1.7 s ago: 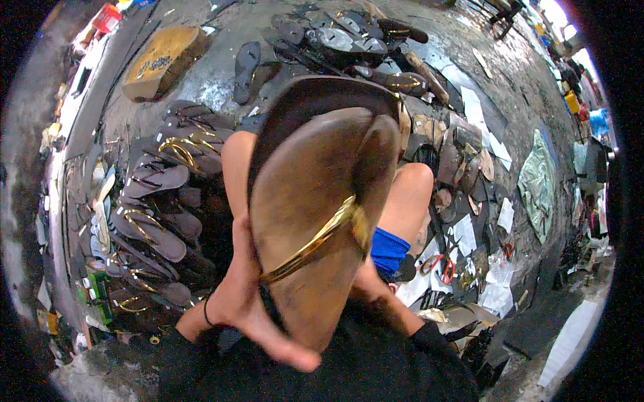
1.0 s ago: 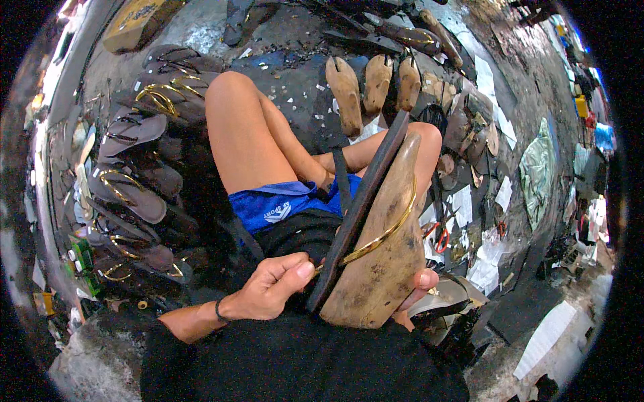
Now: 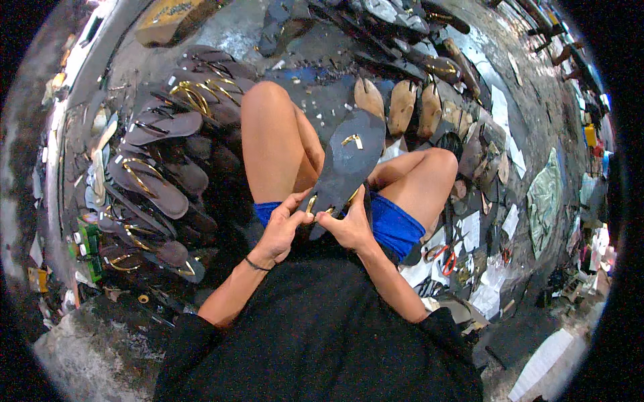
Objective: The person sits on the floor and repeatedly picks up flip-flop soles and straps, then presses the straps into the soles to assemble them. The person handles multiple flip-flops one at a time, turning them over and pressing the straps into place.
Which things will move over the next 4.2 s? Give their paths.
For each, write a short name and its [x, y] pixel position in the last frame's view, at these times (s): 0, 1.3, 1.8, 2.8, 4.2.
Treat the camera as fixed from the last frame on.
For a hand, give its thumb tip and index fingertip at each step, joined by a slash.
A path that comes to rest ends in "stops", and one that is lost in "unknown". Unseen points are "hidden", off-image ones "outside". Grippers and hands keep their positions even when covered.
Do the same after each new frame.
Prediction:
brown flip-flop with gold strap: [345, 169] [181, 147] [150, 186] stops
brown flip-flop with dark strap: hidden hidden hidden [404, 45] [314, 176]
wooden shoe last: [352, 199] [346, 100] stops
left hand: [311, 217]/[313, 194] [171, 144]/[146, 132] [158, 146]/[140, 134] [302, 142]/[285, 111] [313, 184]/[306, 145]
right hand: [318, 214]/[348, 175] [328, 63]/[335, 41] [402, 39]/[403, 31] [422, 70]/[430, 55] [365, 131]/[387, 114]

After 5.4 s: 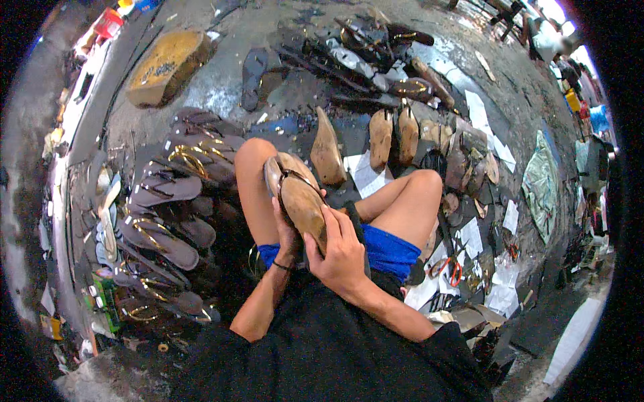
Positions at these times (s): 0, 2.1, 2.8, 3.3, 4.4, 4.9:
brown flip-flop with dark strap: [287, 198] [344, 199] [380, 244] [343, 223] [155, 214] [155, 214]
wooden shoe last: [304, 204] [369, 232] [407, 270] hidden [356, 135] [353, 144]
left hand: [268, 196]/[304, 184] [339, 263]/[316, 218] [338, 300]/[338, 305] [315, 265]/[310, 230] [141, 234]/[125, 226] [256, 206]/[246, 191]
right hand: [309, 236]/[327, 205] [394, 294]/[331, 251] [437, 312]/[382, 246] [322, 263]/[336, 223] [359, 149]/[369, 134] [351, 117]/[354, 105]

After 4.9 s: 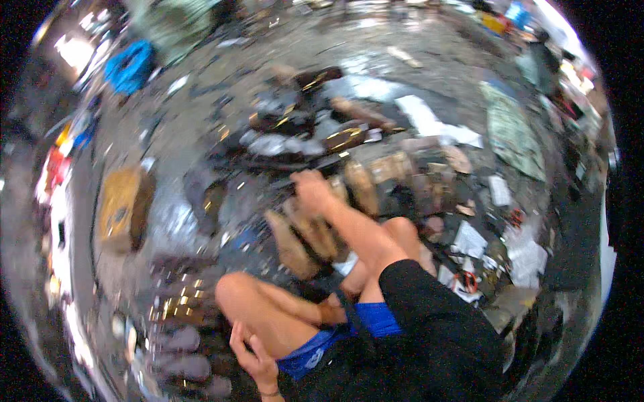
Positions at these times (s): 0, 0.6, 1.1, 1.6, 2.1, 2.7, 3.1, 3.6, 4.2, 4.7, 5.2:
brown flip-flop with dark strap: hidden [322, 354] [345, 389] [298, 335] [289, 313] [285, 320] [278, 289] [278, 309] [309, 336] [333, 323] [339, 329]
wooden shoe last: [291, 247] [291, 247] [291, 247] [295, 245] [333, 275] [300, 319] [293, 286] [296, 313] [303, 364] [362, 330] [373, 332]
left hand: [256, 335]/[242, 324] [312, 378]/[307, 354] outside/[342, 387] [290, 342]/[280, 325] [276, 323]/[289, 305] [271, 334]/[293, 309] [298, 314]/[279, 291] [278, 328]/[290, 308] outside/[299, 356] [317, 362]/[307, 349] [332, 379]/[343, 371]
right hand: [307, 197]/[305, 183] [345, 372]/[329, 351] outside/[355, 391] [293, 267]/[296, 235] [367, 301]/[352, 285] [314, 356]/[320, 327] [312, 340]/[320, 306] [325, 365]/[323, 322] [343, 375]/[324, 371] [382, 361]/[346, 331] [403, 360]/[366, 333]

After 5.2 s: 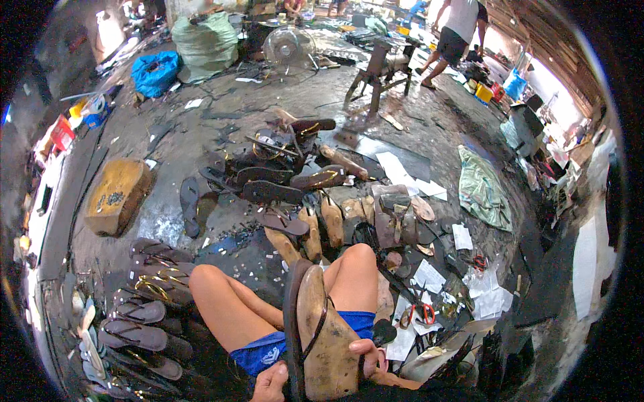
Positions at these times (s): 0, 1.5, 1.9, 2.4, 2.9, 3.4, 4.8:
brown flip-flop with dark strap: [295, 327] [203, 312] [141, 364] stops
brown flip-flop with dark strap and white label: [282, 222] hidden [283, 209] [238, 304] [276, 370] [246, 341] [245, 322]
wooden shoe last: [326, 337] [272, 270] [272, 270] [272, 270] [272, 270] [264, 263] [269, 268]
wooden shoe last: [311, 233] [311, 233] [311, 233] [311, 233] [311, 233] [311, 233] [267, 333]
left hand: [284, 369]/[295, 364] [210, 330]/[176, 313] [151, 354]/[126, 354] [251, 315]/[237, 292] [281, 384]/[278, 372] [247, 343]/[240, 327] [222, 322]/[249, 307]
right hand: [352, 344]/[319, 330] [258, 249]/[254, 231] [303, 224]/[307, 209] [303, 339]/[298, 315] [311, 369]/[289, 362] [274, 278]/[266, 257] [283, 357]/[284, 323]

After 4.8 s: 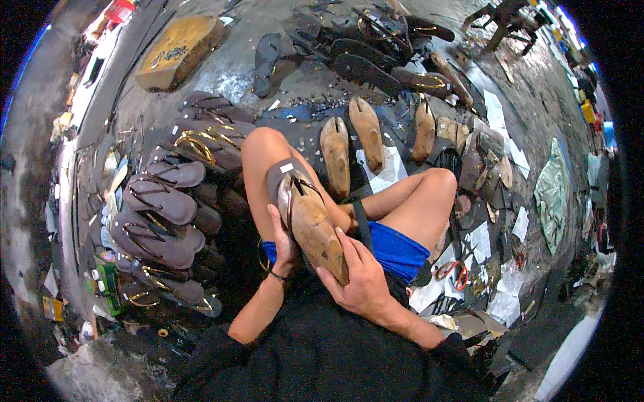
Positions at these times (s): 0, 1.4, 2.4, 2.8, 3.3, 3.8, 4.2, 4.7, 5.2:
brown flip-flop with dark strap and white label: [297, 211] [283, 191] [308, 171] [338, 237] [358, 233] [329, 198] [296, 155] [326, 201] [251, 230]
wooden shoe last: [314, 229] [310, 222] [358, 226] [382, 279] [391, 262] [353, 222] [356, 202] [400, 140] [400, 140]
left hand: [266, 203]/[303, 192] [301, 182]/[284, 154] [316, 239]/[308, 204] [319, 261]/[329, 257] [330, 271]/[342, 268] [317, 253]/[319, 224] [269, 136]/[294, 126] [303, 188]/[326, 170] [135, 269]/[116, 266]
right hand: [324, 268]/[343, 228] [325, 269]/[329, 220] [342, 274]/[321, 228] [395, 283]/[370, 276] [393, 284]/[370, 246] [330, 251]/[362, 205] [371, 224]/[375, 200] [341, 163]/[336, 145] [381, 101]/[396, 84]

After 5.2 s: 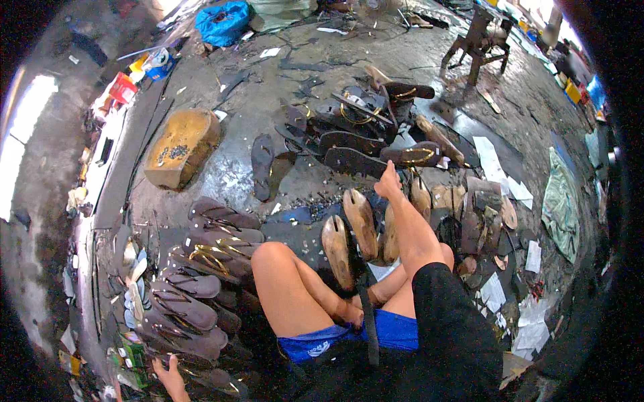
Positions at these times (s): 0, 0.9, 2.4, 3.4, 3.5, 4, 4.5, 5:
brown flip-flop with dark strap and white label: [268, 330] [180, 354] stops
brown flip-flop with dark strap: [356, 163] [339, 362] [327, 325] [320, 291] [324, 288] [315, 299] [330, 346] [356, 317]
wooden shoe last: [390, 236] [390, 236] [390, 236] [335, 305] [336, 301] [328, 311] [315, 367] [368, 358]
left hand: [165, 354]/[146, 349] [327, 367]/[331, 343] [334, 329]/[342, 309] [320, 294]/[328, 280] [328, 290]/[327, 276] [314, 293]/[327, 284] outside/[308, 346] [355, 355]/[337, 316]
right hand: [378, 183]/[390, 162] [354, 370]/[344, 349] [399, 240]/[399, 231] [336, 329]/[357, 300] [338, 323]/[359, 295] [331, 352]/[348, 308] [352, 375]/[339, 384] [387, 372]/[358, 327]

